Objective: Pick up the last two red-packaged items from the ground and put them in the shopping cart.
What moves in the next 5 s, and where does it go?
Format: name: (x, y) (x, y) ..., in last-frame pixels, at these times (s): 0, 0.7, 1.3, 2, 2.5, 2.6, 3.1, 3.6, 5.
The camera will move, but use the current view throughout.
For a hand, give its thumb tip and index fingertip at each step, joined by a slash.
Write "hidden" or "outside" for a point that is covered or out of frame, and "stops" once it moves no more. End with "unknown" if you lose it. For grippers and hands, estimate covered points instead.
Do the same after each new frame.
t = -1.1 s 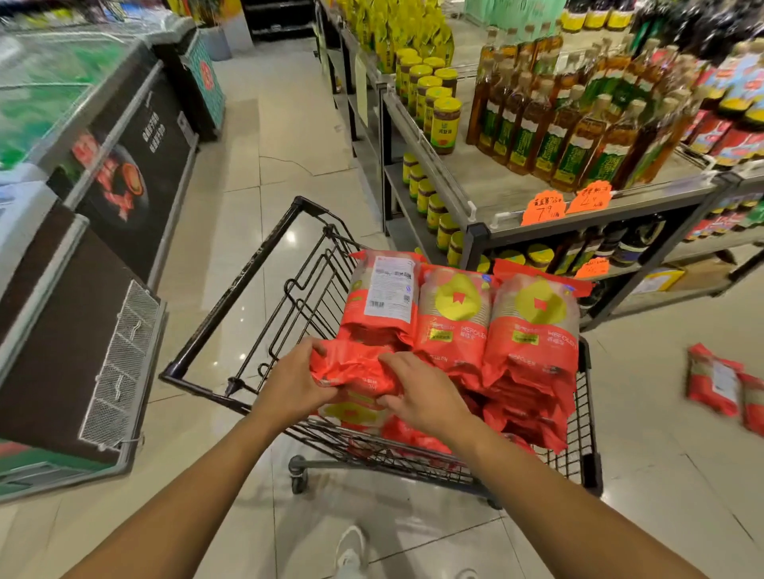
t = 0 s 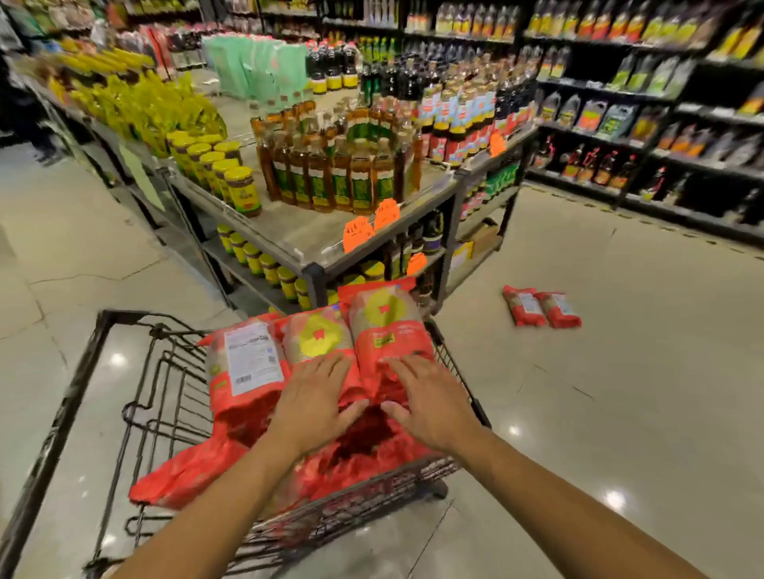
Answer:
red noodle package with white label: (524, 307) (524, 307) (524, 307) (524, 307) (524, 307) (524, 307) (526, 308) (514, 331) (539, 296)
red noodle package with white label: (559, 309) (559, 309) (559, 309) (559, 309) (559, 309) (559, 309) (560, 311) (556, 329) (573, 292)
left hand: (366, 399)/(348, 364) (701, 364)/(669, 325) (678, 285)/(663, 261) (651, 214)/(624, 213) (590, 220)/(575, 215) (580, 225)/(566, 222) (540, 280)/(533, 271) (529, 300)/(522, 293) (558, 264)/(550, 260)
right hand: (379, 399)/(389, 355) (744, 377)/(763, 347) (724, 282)/(735, 261) (687, 222)/(683, 213) (622, 217)/(620, 214) (611, 223)/(609, 220) (565, 282)/(562, 276) (552, 301)/(547, 298) (584, 266)/(581, 256)

